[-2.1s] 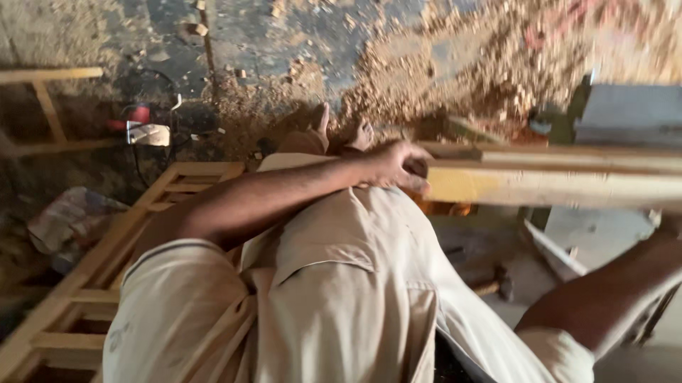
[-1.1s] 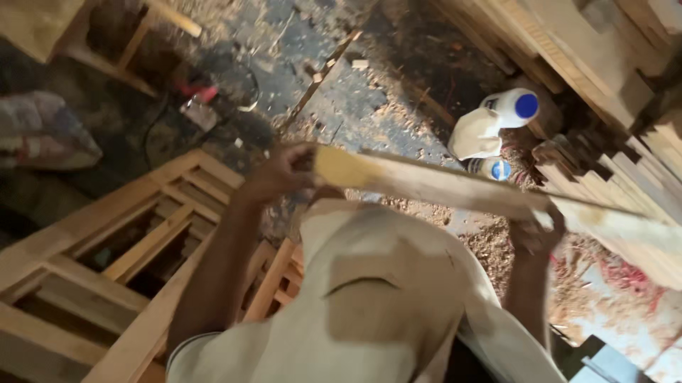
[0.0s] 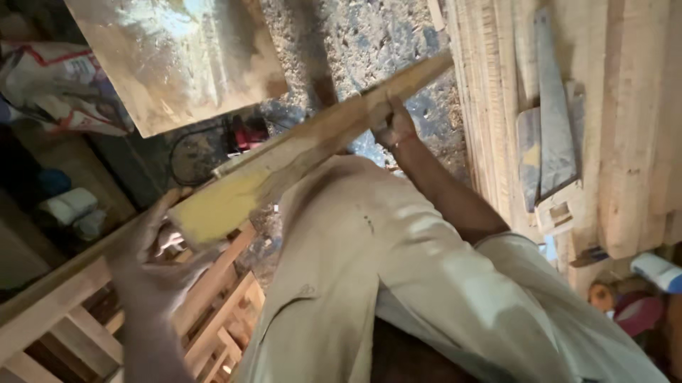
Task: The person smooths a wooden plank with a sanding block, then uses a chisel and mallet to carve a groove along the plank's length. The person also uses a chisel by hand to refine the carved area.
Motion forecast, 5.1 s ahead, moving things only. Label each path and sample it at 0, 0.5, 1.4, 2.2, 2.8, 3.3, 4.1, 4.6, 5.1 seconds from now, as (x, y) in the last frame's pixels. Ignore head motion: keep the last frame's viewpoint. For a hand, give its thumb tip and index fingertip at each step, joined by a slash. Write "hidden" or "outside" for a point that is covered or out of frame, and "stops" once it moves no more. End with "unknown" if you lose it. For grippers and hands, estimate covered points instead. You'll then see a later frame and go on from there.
wooden plank with yellow-painted end: (330, 133) (308, 29) outside outside outside outside outside hidden hidden
left hand: (225, 242)/(175, 189) outside outside outside outside/(308, 13) (258, 86)/(280, 95) (419, 201)/(441, 194) (446, 276)/(444, 272) (471, 268)/(469, 253)
right hand: (390, 93)/(379, 93) outside outside (587, 55)/(584, 58) outside outside outside (271, 192)/(287, 174) (287, 313)/(281, 287)

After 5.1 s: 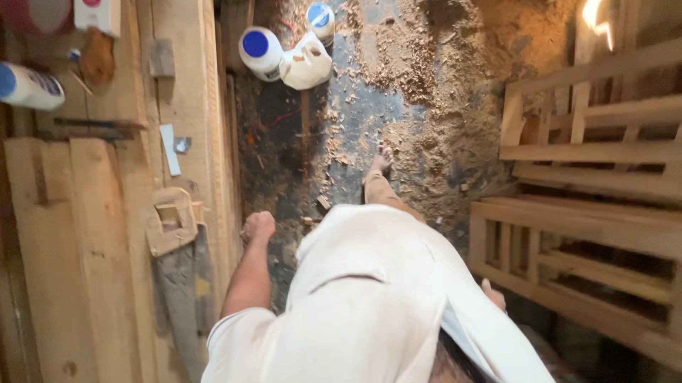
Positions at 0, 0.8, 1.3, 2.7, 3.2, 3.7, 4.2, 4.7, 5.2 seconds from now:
left hand: (267, 204)/(266, 214) (306, 44)/(303, 67) outside outside outside outside outside outside outside
right hand: (482, 266)/(474, 287) outside outside outside outside outside outside outside outside

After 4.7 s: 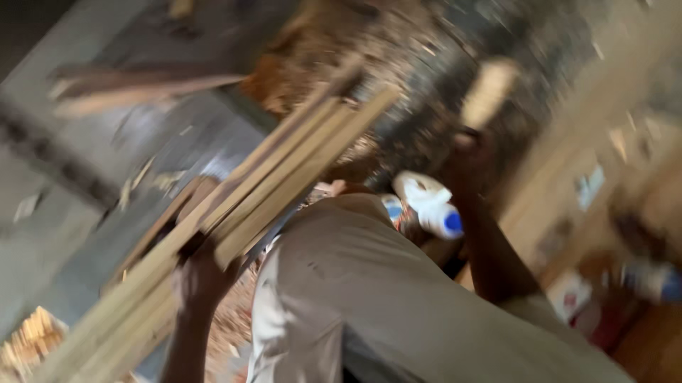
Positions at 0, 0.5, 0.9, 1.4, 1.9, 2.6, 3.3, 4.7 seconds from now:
bundle of notched wooden planks with dark streak: (218, 234) (190, 219) (204, 213) (185, 196) stops
wooden-handled chisel: (480, 112) (346, 99) (236, 157) outside (163, 381) (45, 360) outside outside
tapered wooden club mallet: (139, 90) (139, 90) (139, 90) (150, 68) (185, 43) (284, 125) (112, 246) outside
left hand: (245, 255)/(219, 239) (225, 232)/(195, 227) (244, 190)/(211, 178) (189, 373)/outside (139, 373)/(148, 380) (36, 345)/(39, 340) outside outside
right hand: (467, 131)/(468, 127) (354, 122)/(362, 116) (261, 160)/(256, 143) (206, 88)/(165, 53) (188, 59)/(200, 40) (269, 88)/(280, 91) (141, 227)/(129, 196) outside

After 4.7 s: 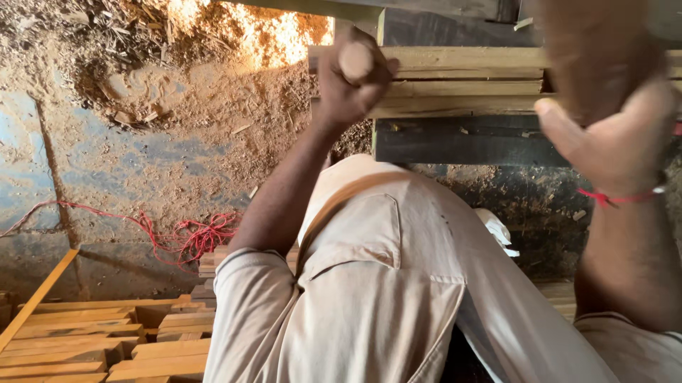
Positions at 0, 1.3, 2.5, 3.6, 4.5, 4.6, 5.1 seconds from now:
wooden-handled chisel: (355, 68) (317, 54) (361, 51) (308, 46) (322, 49) (300, 76) (267, 19)
tapered wooden club mallet: (597, 48) (430, 31) (444, 37) (468, 100) stops
left hand: (383, 52)/(373, 45) (338, 31)/(327, 25) (391, 53)/(385, 40) (348, 42)/(336, 42) (347, 54)/(331, 43) (349, 68)/(339, 48) (297, 18)/(282, 11)
right hand: (553, 104)/(603, 53) (500, 67)/(512, 5) (519, 65)/(543, 40) (455, 165)/(478, 126) (454, 165)/(480, 133) stops

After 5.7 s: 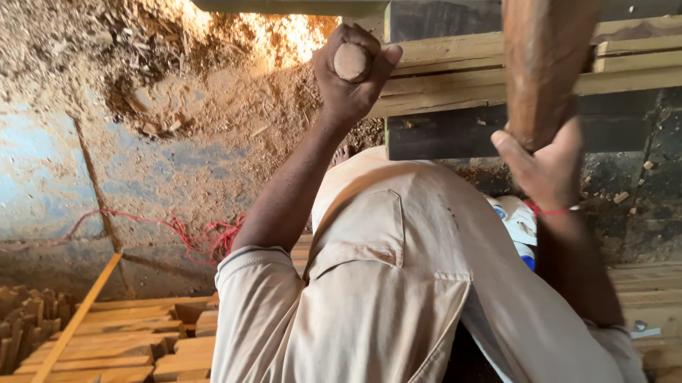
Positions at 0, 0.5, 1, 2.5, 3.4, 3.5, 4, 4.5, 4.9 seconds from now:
wooden-handled chisel: (353, 64) (310, 54) (254, 63) (305, 103) (590, 41) (588, 41) (648, 21) (645, 26) outside
tapered wooden club mallet: (546, 59) (442, 66) (575, 115) (619, 104) (636, 97) (635, 95) outside outside outside
left hand: (395, 51)/(373, 53) (341, 43)/(334, 39) (273, 35)/(257, 35) (321, 97)/(311, 87) (661, 14)/(618, 35) (658, 13)/(613, 33) outside/(667, 14) outside/(679, 15) outside
right hand: (499, 136)/(537, 101) (506, 100)/(523, 59) (537, 183)/(580, 151) (560, 178)/(596, 152) (615, 164)/(639, 124) (615, 166)/(643, 124) outside outside outside

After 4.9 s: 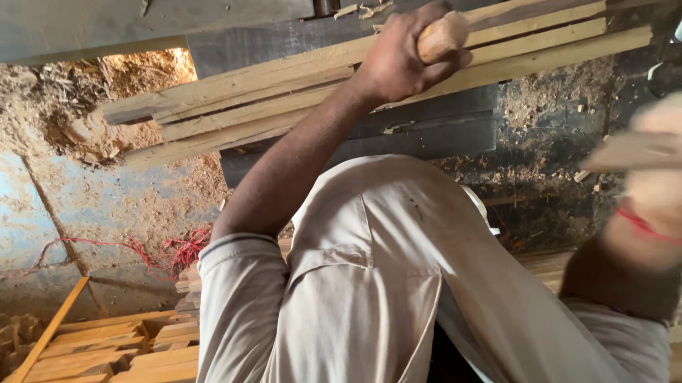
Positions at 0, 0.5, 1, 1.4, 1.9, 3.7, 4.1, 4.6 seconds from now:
wooden-handled chisel: (428, 49) (434, 45) (364, 22) (380, 38) (350, 42) (404, 34) (401, 36) (346, 28)
tapered wooden club mallet: (645, 149) (640, 111) (563, 67) (639, 131) (527, 43) (471, 18) (491, 58) (482, 88)
left hand: (468, 62)/(449, 36) (471, 59)/(454, 29) (409, 28)/(383, 40) (424, 45)/(400, 33) (374, 9)/outside (442, 21)/(430, 11) (437, 59)/(421, 42) (387, 20)/(374, 24)
right hand: (578, 129)/(652, 72) (573, 116)/(639, 57) (524, 139)/(573, 90) (600, 125)/(666, 75) (516, 101)/(573, 19) (583, 64)/(611, 2) (481, 142)/(517, 86) (456, 163)/(491, 121)

